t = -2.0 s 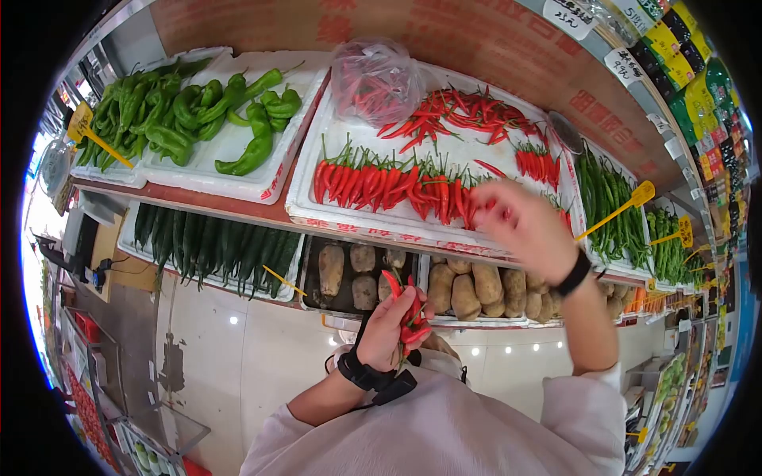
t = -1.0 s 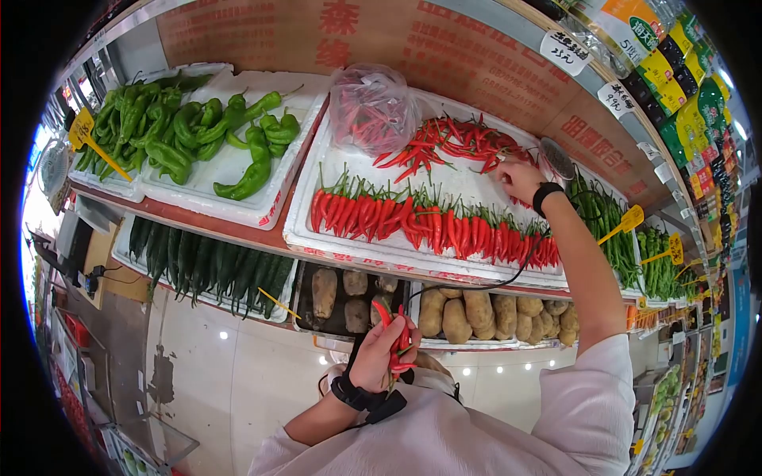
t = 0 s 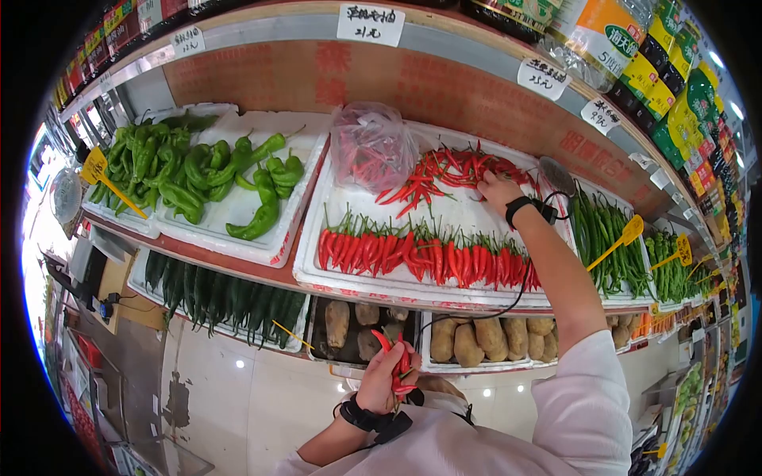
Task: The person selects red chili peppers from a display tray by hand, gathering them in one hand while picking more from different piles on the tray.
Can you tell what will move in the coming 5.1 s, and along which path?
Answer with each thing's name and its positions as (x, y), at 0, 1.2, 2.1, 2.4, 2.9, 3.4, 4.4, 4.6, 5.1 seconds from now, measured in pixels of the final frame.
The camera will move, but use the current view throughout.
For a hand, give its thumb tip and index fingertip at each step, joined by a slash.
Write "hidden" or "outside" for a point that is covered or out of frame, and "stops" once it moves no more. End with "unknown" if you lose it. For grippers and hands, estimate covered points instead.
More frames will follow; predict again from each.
bunch of red chili peppers: (399, 368) (405, 358) (391, 363) (397, 368) (393, 371) (403, 365) (391, 351) (394, 354) (380, 361)
red chili pepper: hidden hidden (432, 356) (521, 216) hidden hidden hidden hidden hidden
red chili pepper: hidden hidden hidden hidden hidden hidden (481, 276) (508, 209) (503, 202)
left hand: (396, 346)/(409, 351) (413, 349)/(423, 354) (407, 356)/(408, 355) (408, 360)/(408, 362) (405, 365)/(404, 366) (416, 360)/(414, 358) (407, 343)/(406, 342) (409, 347)/(408, 347) (397, 352)/(396, 353)
right hand: (488, 193)/(485, 189) (418, 360)/(422, 349) (438, 359)/(437, 345) (521, 222)/(522, 210) (520, 206)/(525, 199) (479, 277)/(480, 268) (488, 297)/(482, 279) (509, 215)/(510, 206) (506, 207)/(509, 202)

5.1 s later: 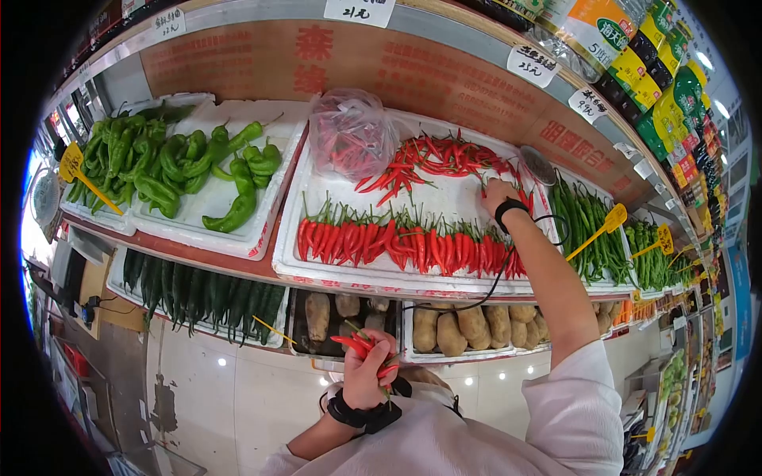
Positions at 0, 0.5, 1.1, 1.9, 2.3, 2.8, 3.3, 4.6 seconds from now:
bunch of red chili peppers: (367, 353) (400, 352) (509, 336) (532, 327) (545, 322) (547, 320) (555, 320) (563, 323)
red chili pepper: hidden hidden hidden (565, 247) (516, 204) (508, 198) (563, 204) hidden
left hand: (384, 344)/(382, 344) (425, 351)/(419, 340) (505, 337)/(508, 316) (545, 261)/(545, 253) (500, 195)/(507, 195) (494, 191)/(501, 188) (572, 312)/(567, 304) (511, 186)/(506, 173)
right hand: (488, 195)/(490, 190) (488, 302)/(480, 288) (511, 318)/(491, 312) (532, 321)/(524, 316) (545, 320)/(539, 312) (547, 317)/(541, 310) (553, 312)/(546, 304) (563, 320)/(557, 314)

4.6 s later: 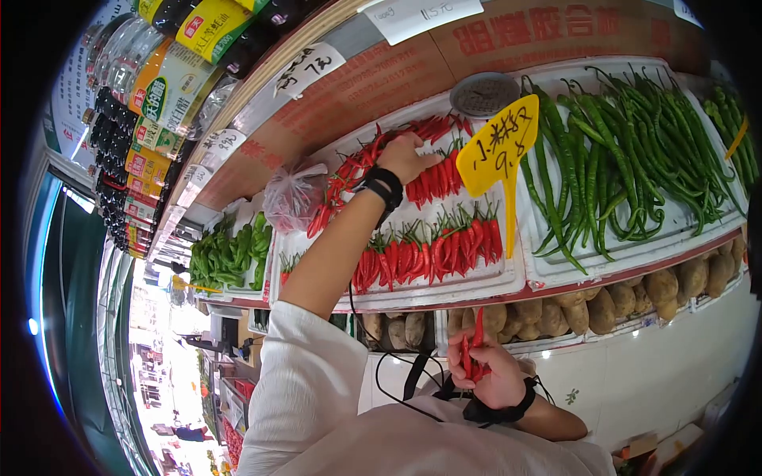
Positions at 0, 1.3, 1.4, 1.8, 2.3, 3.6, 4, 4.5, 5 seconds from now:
bunch of red chili peppers: (473, 355) (445, 369) (447, 368) (450, 366) (450, 366) (443, 374) stops
red chili pepper: hidden (394, 187) (395, 190) (389, 161) hidden hidden hidden hidden hidden
left hand: (431, 156)/(419, 144) (387, 191)/(391, 183) (390, 189)/(397, 180) (387, 172)/(389, 166) (403, 177)/(402, 185) (396, 182)/(390, 188) (389, 177)/(391, 181) (374, 179)/(369, 170) (357, 171)/(351, 171)
right hand: (474, 350)/(455, 342) (443, 357)/(427, 357) (445, 357)/(429, 356) (448, 355)/(433, 353) (448, 346)/(437, 344) (440, 356)/(427, 358) stops

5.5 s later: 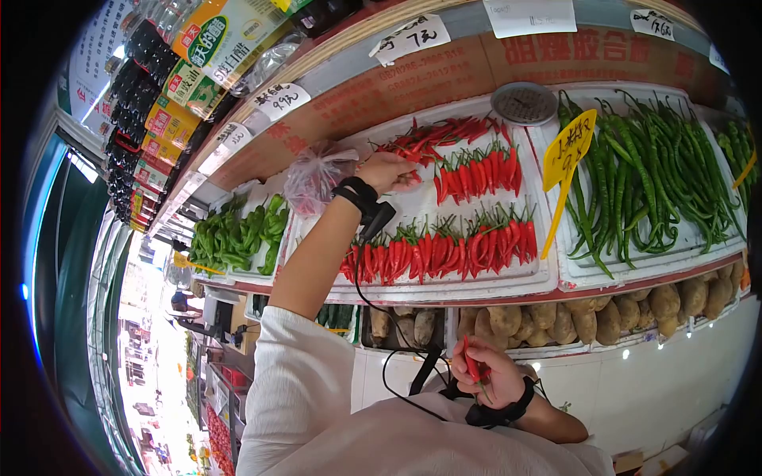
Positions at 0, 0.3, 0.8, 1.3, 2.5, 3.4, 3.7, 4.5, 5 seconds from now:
bunch of red chili peppers: (474, 367) (478, 364) (477, 365) (477, 366) (474, 373) (391, 345) (425, 356) (511, 346) (519, 340)
red chili pepper: (411, 176) (421, 168) (431, 192) (433, 191) (433, 193) hidden hidden hidden hidden
red chili pepper: hidden hidden hidden hidden hidden (388, 342) (328, 306) (433, 191) (433, 191)
left hand: (413, 163)/(412, 170) (426, 179)/(417, 181) (431, 184)/(421, 193) (432, 177)/(429, 181) (423, 170)/(417, 182) (368, 351)/(368, 340) (311, 279)/(319, 268) (429, 168)/(422, 173) (428, 161)/(420, 163)
right hand: (473, 350)/(461, 353) (478, 349)/(466, 351) (476, 349)/(464, 351) (476, 349)/(464, 351) (474, 355)/(467, 357) (382, 352)/(386, 345) (419, 334)/(408, 337) (503, 328)/(492, 334) (511, 322)/(501, 329)

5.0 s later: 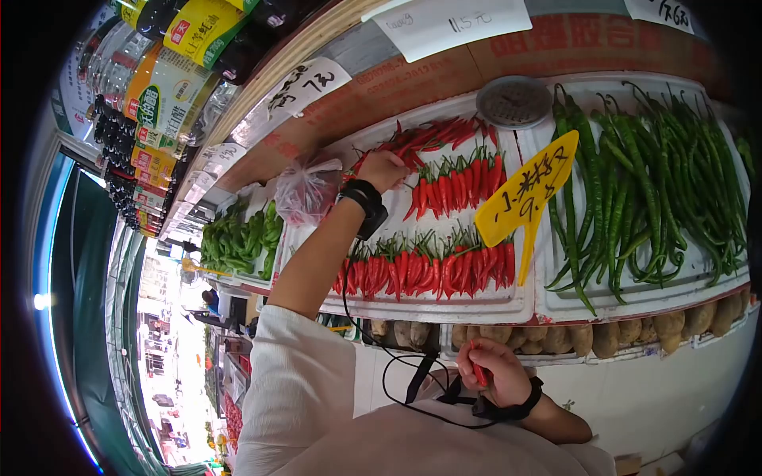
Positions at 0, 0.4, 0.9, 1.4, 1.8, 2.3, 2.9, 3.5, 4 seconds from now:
bunch of red chili peppers: (480, 374) (467, 375) (468, 378) (471, 378) (471, 378) (466, 377) (453, 371) (339, 360) (301, 362)
red chili pepper: hidden (381, 203) (407, 205) (408, 206) (408, 206) (408, 206) hidden hidden hidden
left hand: (409, 170)/(401, 172) (382, 210)/(378, 203) (406, 201)/(402, 203) (399, 162)/(392, 180) (386, 155)/(383, 168) (412, 195)/(398, 207) (369, 305)/(373, 297) (331, 360)/(355, 348) (301, 357)/(311, 349)
right hand: (474, 354)/(462, 360) (460, 355)/(448, 362) (463, 360)/(452, 366) (466, 360)/(456, 366) (466, 359)/(456, 365) (463, 356)/(449, 360) (447, 352)/(436, 357) (335, 364)/(334, 357) (305, 370)/(285, 349)

